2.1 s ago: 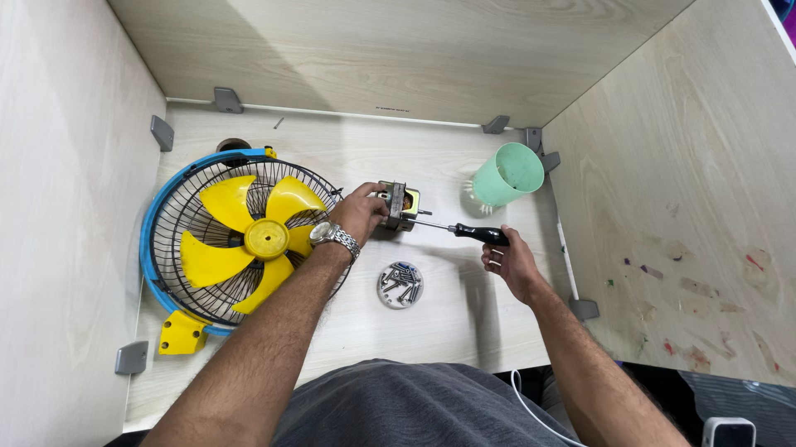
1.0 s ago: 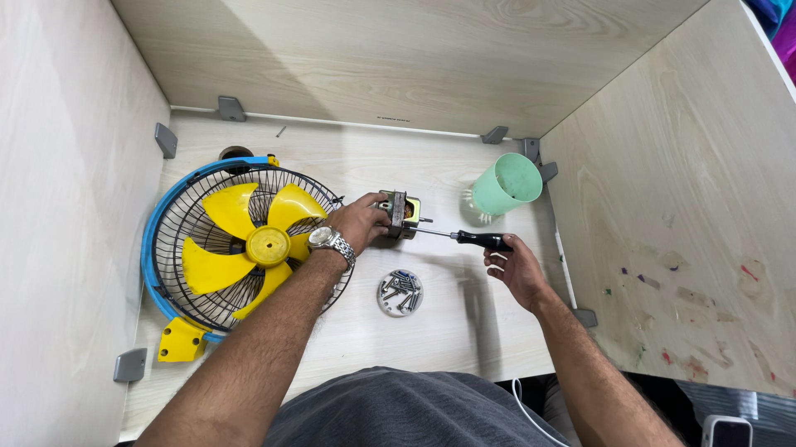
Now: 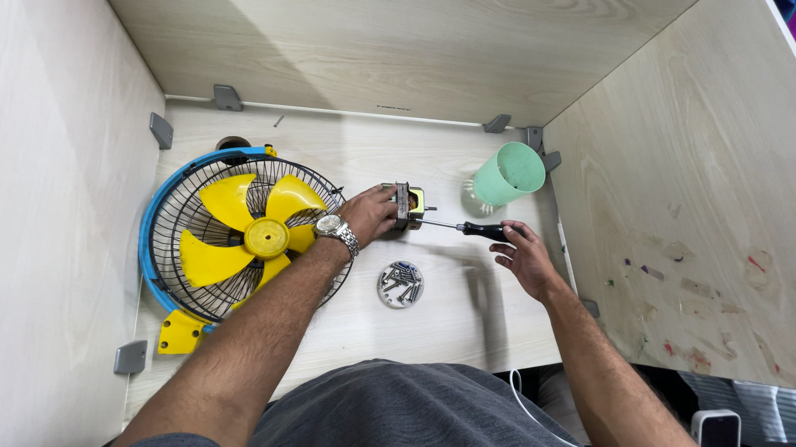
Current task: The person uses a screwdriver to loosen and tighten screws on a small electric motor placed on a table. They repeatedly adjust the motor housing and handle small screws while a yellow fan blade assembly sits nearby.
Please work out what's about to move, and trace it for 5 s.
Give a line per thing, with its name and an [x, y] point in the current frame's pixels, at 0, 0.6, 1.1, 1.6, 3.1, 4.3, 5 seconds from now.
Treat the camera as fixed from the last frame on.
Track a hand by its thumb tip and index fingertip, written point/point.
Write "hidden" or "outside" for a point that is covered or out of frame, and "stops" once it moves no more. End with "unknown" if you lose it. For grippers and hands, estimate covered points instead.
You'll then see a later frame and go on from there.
right hand: [506, 227]/[501, 224] [508, 220]/[496, 235] [514, 218]/[503, 226] [512, 211]/[505, 229] [511, 214]/[501, 234] [518, 227]/[507, 238] [518, 220]/[504, 222]

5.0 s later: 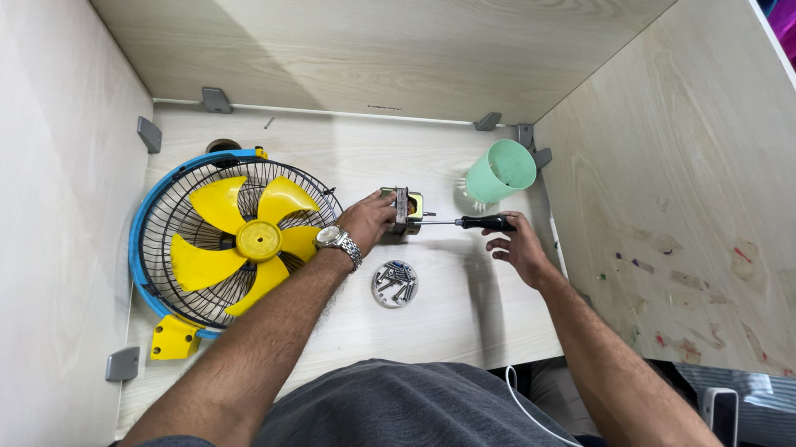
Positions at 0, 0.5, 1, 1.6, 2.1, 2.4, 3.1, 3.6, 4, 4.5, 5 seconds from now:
right hand: [512, 217]/[497, 220] [505, 211]/[503, 231] [511, 233]/[492, 236] [509, 212]/[504, 233] [510, 227]/[495, 229] [506, 217]/[497, 229] [510, 218]/[515, 240] [514, 215]/[509, 231] [513, 210]/[503, 231] [510, 208]/[500, 222] [509, 211]/[505, 228]

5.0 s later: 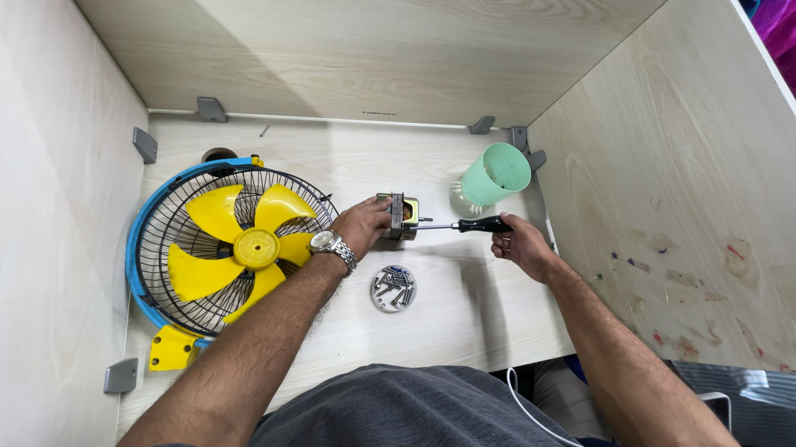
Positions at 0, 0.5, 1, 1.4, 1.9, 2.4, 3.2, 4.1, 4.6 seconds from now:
right hand: [504, 213]/[500, 230] [502, 215]/[509, 232] [505, 218]/[507, 234] [503, 216]/[513, 236] [501, 215]/[495, 230] [501, 212]/[512, 235] [502, 211]/[504, 243] [501, 208]/[508, 245] [500, 211]/[496, 251]

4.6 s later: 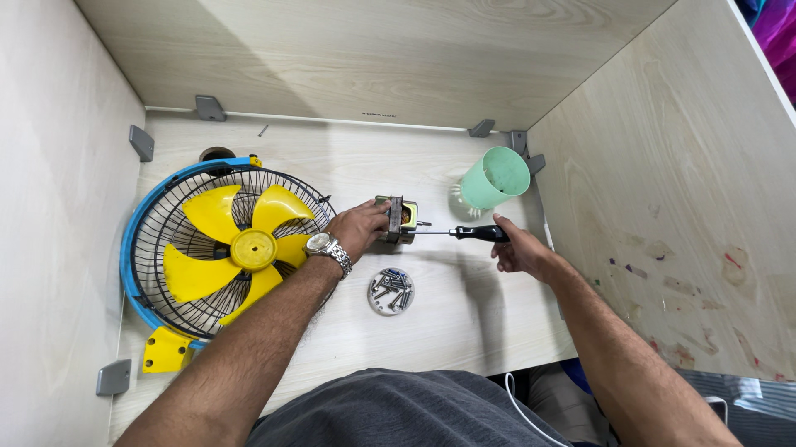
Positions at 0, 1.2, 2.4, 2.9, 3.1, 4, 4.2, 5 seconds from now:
left hand: [380, 239]/[386, 228] [381, 240]/[384, 232] [380, 240]/[383, 234] [379, 239]/[383, 232] [379, 239]/[383, 231] [383, 236]/[384, 233] [383, 235]/[383, 229] [392, 295]/[400, 285]
right hand: [498, 215]/[494, 255] [504, 210]/[508, 232] [501, 214]/[507, 236] [498, 213]/[506, 232] [499, 210]/[503, 231] [510, 223]/[502, 236] [518, 225]/[509, 236] [476, 252]/[482, 245]

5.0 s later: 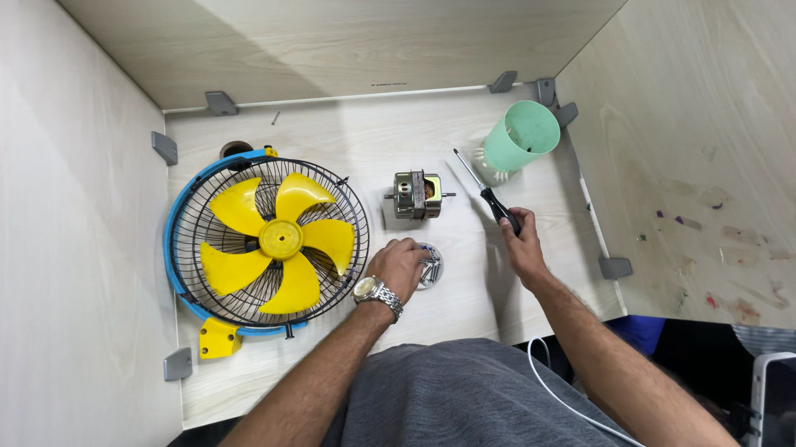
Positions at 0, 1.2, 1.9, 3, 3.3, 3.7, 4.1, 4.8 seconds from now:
black-handled screwdriver: [486, 194] [476, 209] [481, 206] [501, 198] [501, 201] [477, 212] [462, 213] [443, 212]
left hand: [421, 270]/[428, 260] [425, 250]/[432, 249] [420, 263]/[428, 257] [425, 259]/[437, 251] [422, 262]/[433, 250] [423, 256]/[429, 256] [428, 252]/[430, 253] [450, 246]/[450, 245]
right hand: [504, 220]/[510, 212] [480, 242]/[496, 223] [484, 239]/[496, 226] [489, 233]/[492, 230] [489, 233]/[489, 233] [485, 235]/[486, 236] [485, 234]/[486, 235] [485, 221]/[497, 214]

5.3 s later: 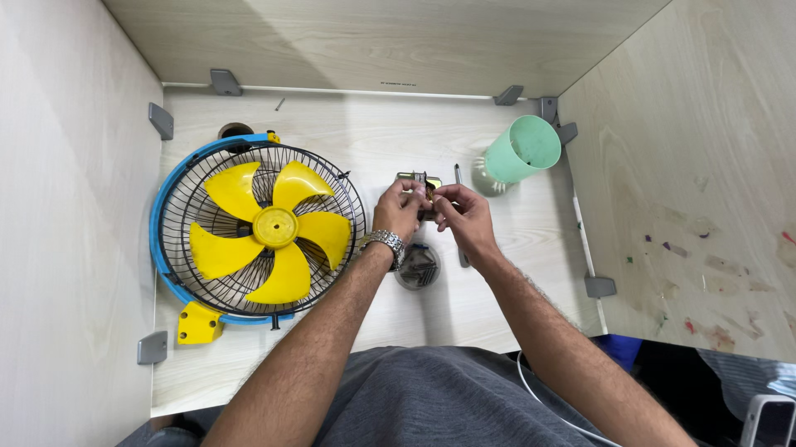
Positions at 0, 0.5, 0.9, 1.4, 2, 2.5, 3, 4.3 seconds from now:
small electric motor: [418, 194] [418, 194] [418, 194] [418, 194] [410, 210] [409, 213] [410, 208] [404, 220]
left hand: [421, 192]/[423, 194] [409, 177]/[415, 180] [421, 176]/[418, 180] [430, 175]/[426, 178] [410, 184]/[405, 177] [404, 187]/[404, 179] [394, 188]/[398, 185] [391, 202]/[394, 199]
right hand: [436, 198]/[433, 195] [421, 206]/[412, 204] [437, 194]/[435, 195] [439, 201]/[438, 197] [429, 209]/[436, 207] [427, 195]/[429, 196] [442, 207]/[434, 197] [403, 201]/[409, 195]

